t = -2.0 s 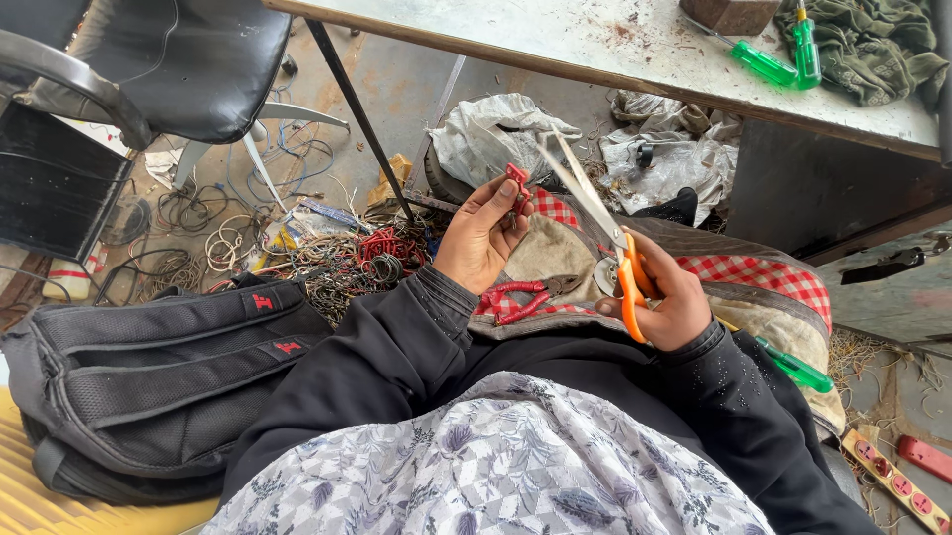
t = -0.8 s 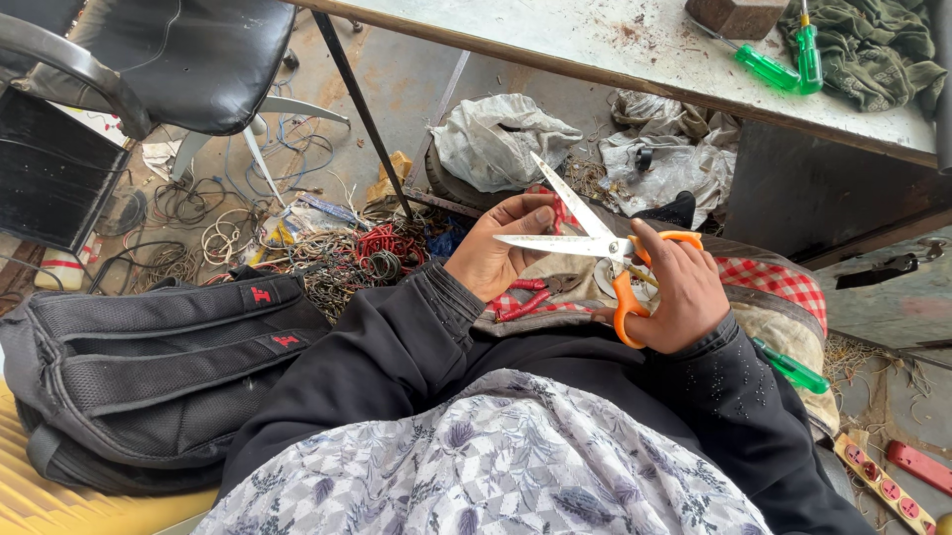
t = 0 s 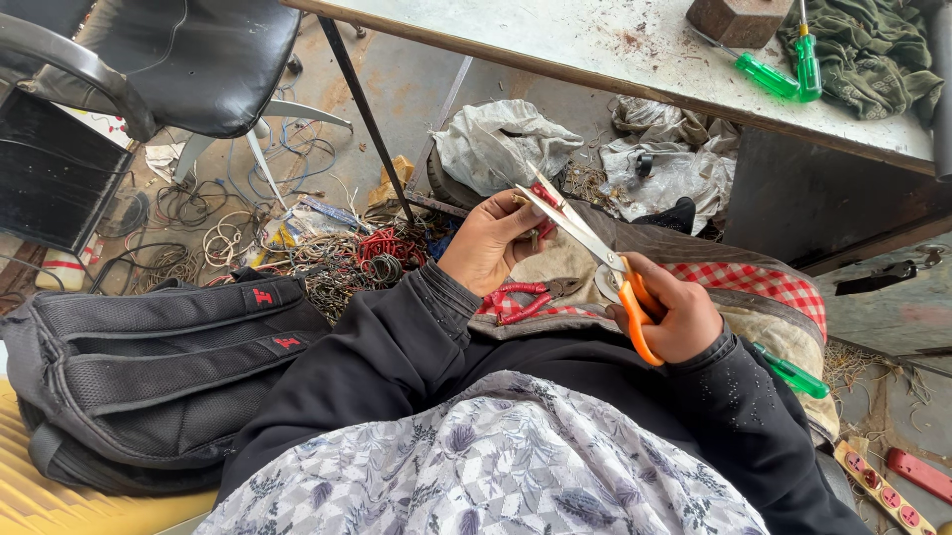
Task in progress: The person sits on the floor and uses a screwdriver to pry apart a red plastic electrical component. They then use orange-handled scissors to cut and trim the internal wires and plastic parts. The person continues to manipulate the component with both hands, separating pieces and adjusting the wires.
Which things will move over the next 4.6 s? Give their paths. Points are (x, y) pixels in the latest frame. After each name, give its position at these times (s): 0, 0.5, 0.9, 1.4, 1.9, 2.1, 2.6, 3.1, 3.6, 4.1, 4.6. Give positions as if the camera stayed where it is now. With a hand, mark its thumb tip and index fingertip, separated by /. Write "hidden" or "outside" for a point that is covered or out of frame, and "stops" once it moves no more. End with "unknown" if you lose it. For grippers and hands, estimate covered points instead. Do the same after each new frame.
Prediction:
orange-handled scissors: (616, 265) (606, 263) (618, 261) (623, 269) (621, 258) (618, 265) (615, 280) (633, 286) (651, 248) (685, 259) (677, 261)
red plastic electrical component: (544, 205) (544, 202) (545, 229) (549, 245) (545, 239) (557, 214) (557, 253) (565, 273) (549, 207) (601, 273) (598, 275)
left hand: (532, 204)/(543, 203) (530, 204)/(541, 204) (535, 214)/(547, 224) (541, 220)/(553, 234) (548, 216)/(558, 221) (545, 218)/(558, 219) (548, 226)/(560, 241) (563, 246)/(584, 264) (537, 210)/(550, 205) (598, 284)/(604, 275) (599, 284)/(602, 278)
right hand: (612, 315)/(625, 256) (594, 323)/(620, 254) (616, 305)/(628, 249) (616, 327)/(621, 259) (604, 321)/(625, 243) (615, 318)/(622, 254) (616, 340)/(608, 274) (630, 346)/(628, 269) (622, 308)/(647, 242) (610, 293)/(665, 252) (617, 288)/(674, 257)

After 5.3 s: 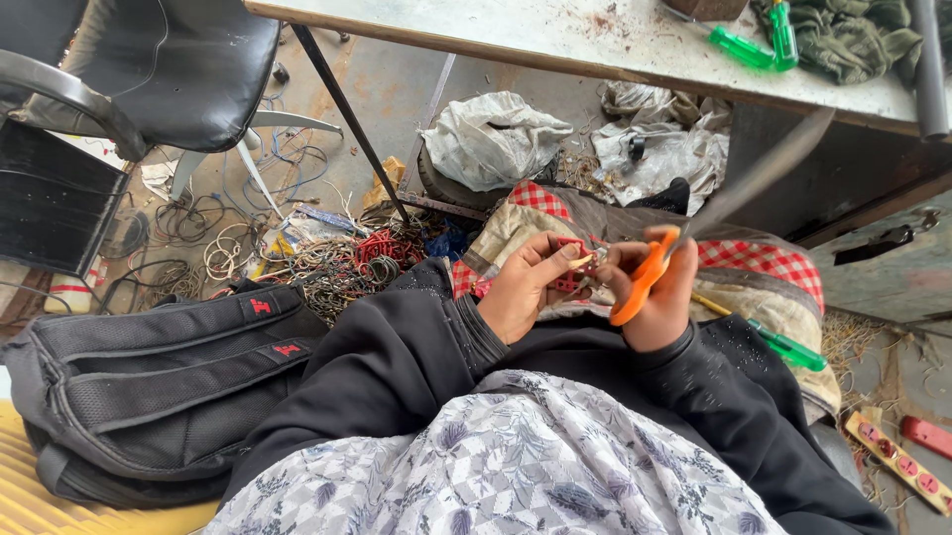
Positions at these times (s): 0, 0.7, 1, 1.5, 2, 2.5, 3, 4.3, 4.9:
orange-handled scissors: (680, 238) (677, 223) (663, 226) (657, 214) (635, 232) (623, 241) (673, 229) (801, 133) (596, 171)
red plastic electrical component: (570, 265) (585, 250) (593, 269) (582, 257) (567, 264) (575, 265) (601, 264) (568, 248) (544, 247)
small metal plug pin: hidden hidden hidden hidden hidden hidden (607, 244) (692, 167) hidden
left hand: (567, 248)/(578, 252) (581, 272)/(588, 261) (579, 285)/(587, 287) (569, 269)/(578, 272) (576, 276)/(578, 270) (587, 287)/(601, 255) (598, 278)/(619, 263) (562, 230)/(585, 219) (548, 248)/(554, 230)
right hand: (603, 271)/(645, 232) (610, 262)/(646, 217) (613, 278)/(631, 225) (599, 274)/(631, 224) (592, 277)/(620, 235) (600, 280)/(628, 236) (623, 270)/(658, 236) (726, 171)/(762, 141) (579, 224)/(579, 187)

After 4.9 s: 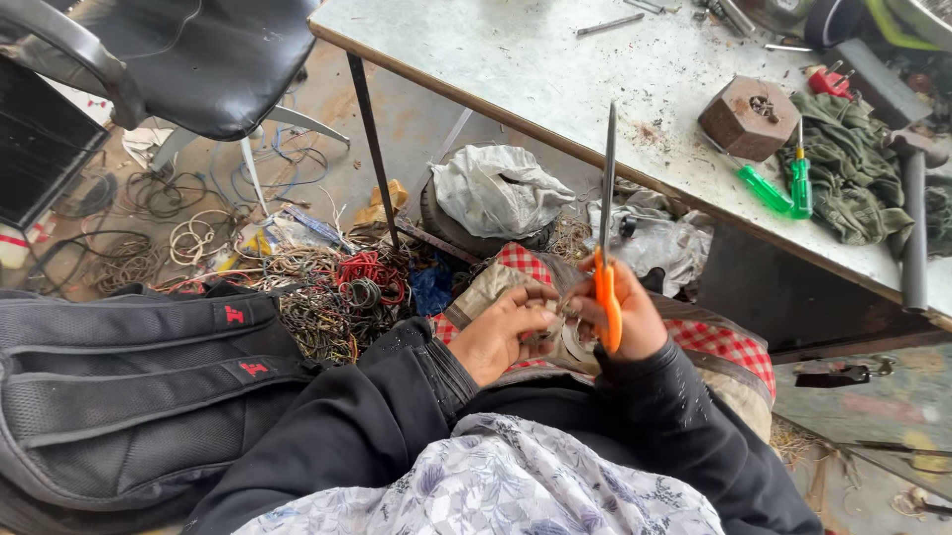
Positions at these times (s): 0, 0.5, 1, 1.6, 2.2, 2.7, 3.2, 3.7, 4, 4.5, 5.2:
orange-handled scissors: (604, 253) (635, 291) (675, 301) (797, 309) (877, 66) (690, 196) (625, 291) (623, 299) (627, 300) (640, 300) (611, 306)
red plastic electrical component: (541, 314) (551, 336) (540, 323) (526, 314) (508, 275) (512, 260) (544, 305) (545, 320) (558, 319) (570, 330) (540, 292)
small metal plug pin: hidden (578, 332) (610, 339) (730, 318) (779, 96) hidden hidden hidden hidden hidden hidden
left hand: (545, 316)/(554, 299) (563, 337)/(565, 337) (576, 342)/(573, 341) (540, 286)/(549, 299) (497, 255)/(515, 243) (520, 268)/(522, 241) (546, 312)/(553, 301) (535, 295)/(550, 292) (569, 347)/(566, 293) (568, 348)/(581, 307) (532, 286)/(535, 275)
right hand: (578, 299)/(584, 263) (593, 330)/(607, 294) (622, 336)/(643, 305) (733, 326)/(762, 304) (805, 89)/(858, 67) (641, 232)/(667, 203) (575, 331)/(604, 300) (573, 343)/(605, 305) (580, 336)/(612, 304) (592, 332)/(619, 300) (580, 359)/(599, 292)

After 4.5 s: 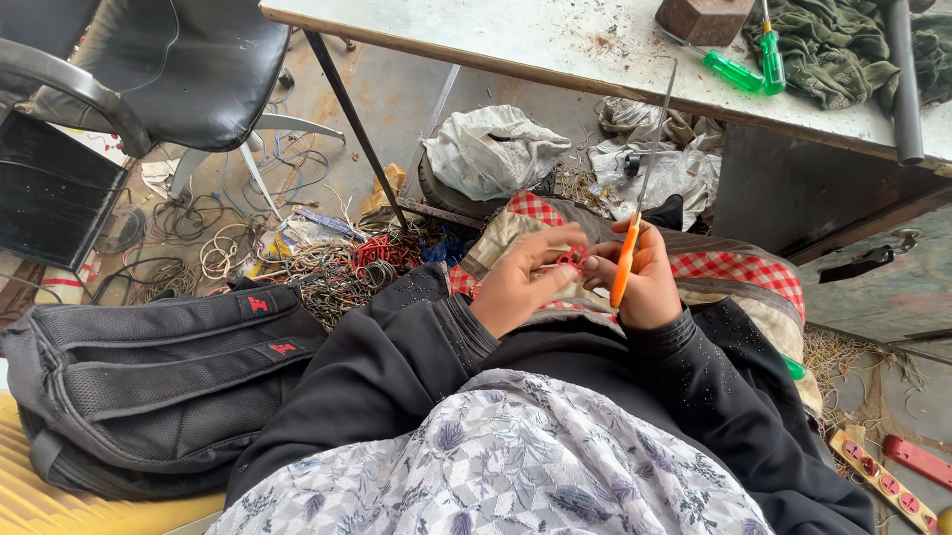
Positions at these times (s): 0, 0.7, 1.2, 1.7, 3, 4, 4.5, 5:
orange-handled scissors: (637, 217) (605, 226) (574, 255) (579, 255) (581, 255) (602, 260) (624, 239) (605, 244)
red plastic electrical component: (571, 259) (533, 225) (495, 197) (498, 189) (553, 260) (555, 259) (554, 249) (554, 261)
left hand: (569, 275)/(575, 232) (524, 221)/(524, 210) (492, 212)/(496, 199) (491, 211)/(494, 190) (563, 268)/(569, 267) (553, 261)/(564, 251) (554, 258)/(563, 251) (559, 268)/(566, 260)
right hand: (595, 258)/(617, 222) (583, 283)/(593, 216) (560, 317)/(586, 233) (563, 300)/(589, 230) (582, 299)/(593, 231) (575, 285)/(602, 229) (584, 271)/(622, 217) (587, 275)/(612, 223)

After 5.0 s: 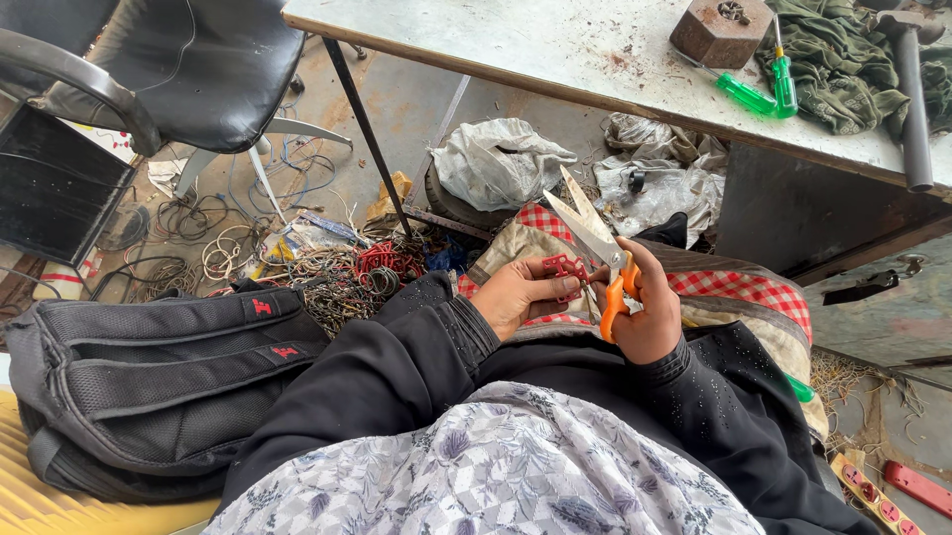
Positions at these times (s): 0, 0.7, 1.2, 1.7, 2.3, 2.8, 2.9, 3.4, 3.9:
orange-handled scissors: (617, 259) (586, 262) (582, 263) (580, 263) (593, 257) (588, 262) (585, 263) (581, 268) (577, 273)
red plastic electrical component: (565, 273) (516, 202) (523, 224) (524, 228) (528, 206) (549, 225) (551, 228) (545, 218) (561, 235)
left hand: (569, 280)/(577, 273) (512, 217)/(517, 204) (534, 243)/(536, 226) (539, 244)/(538, 221) (524, 226)/(529, 201) (531, 242)/(536, 220) (533, 243)/(536, 223) (530, 232)/(533, 219) (541, 246)/(542, 240)
right hand: (597, 288)/(626, 238) (560, 321)/(593, 246) (556, 329)/(591, 239) (557, 324)/(586, 242) (567, 322)/(600, 234) (569, 332)/(593, 237) (566, 334)/(590, 238) (570, 318)/(588, 252) (557, 346)/(582, 252)

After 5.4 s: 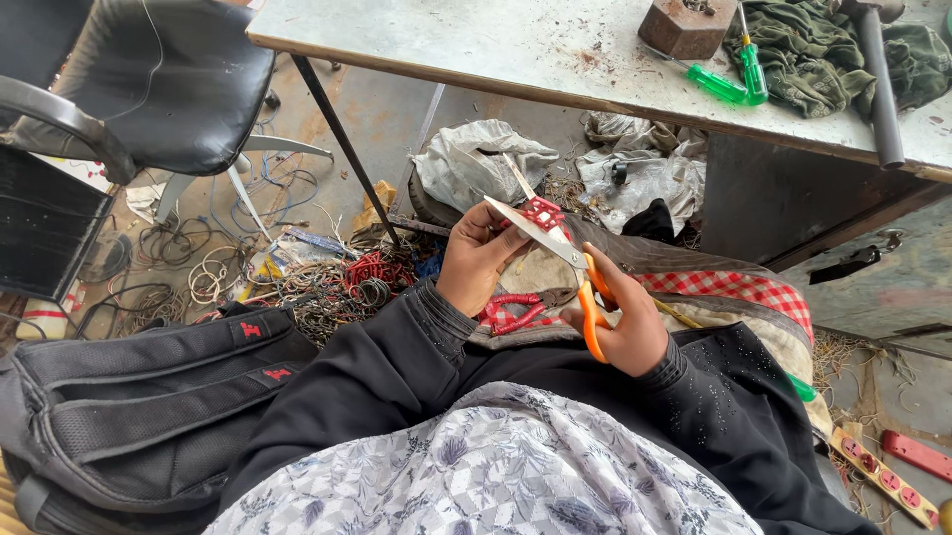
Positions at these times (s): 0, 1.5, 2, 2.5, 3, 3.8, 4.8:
orange-handled scissors: (579, 262) (574, 271) (580, 272) (582, 274) (586, 281) (590, 280) (581, 285)
red plastic electrical component: (541, 215) (552, 223) (558, 226) (569, 232) (561, 221) (568, 220) (550, 222)
left hand: (520, 228)/(522, 218) (534, 237)/(537, 231) (540, 242)/(544, 234) (545, 249)/(548, 238) (545, 240)/(546, 234) (553, 241)/(553, 235) (534, 238)/(534, 233)
right hand: (565, 318)/(589, 244) (554, 331)/(575, 262) (579, 310)/(584, 260) (558, 337)/(584, 254) (585, 314)/(580, 269) (584, 317)/(582, 270) (581, 330)/(569, 296)

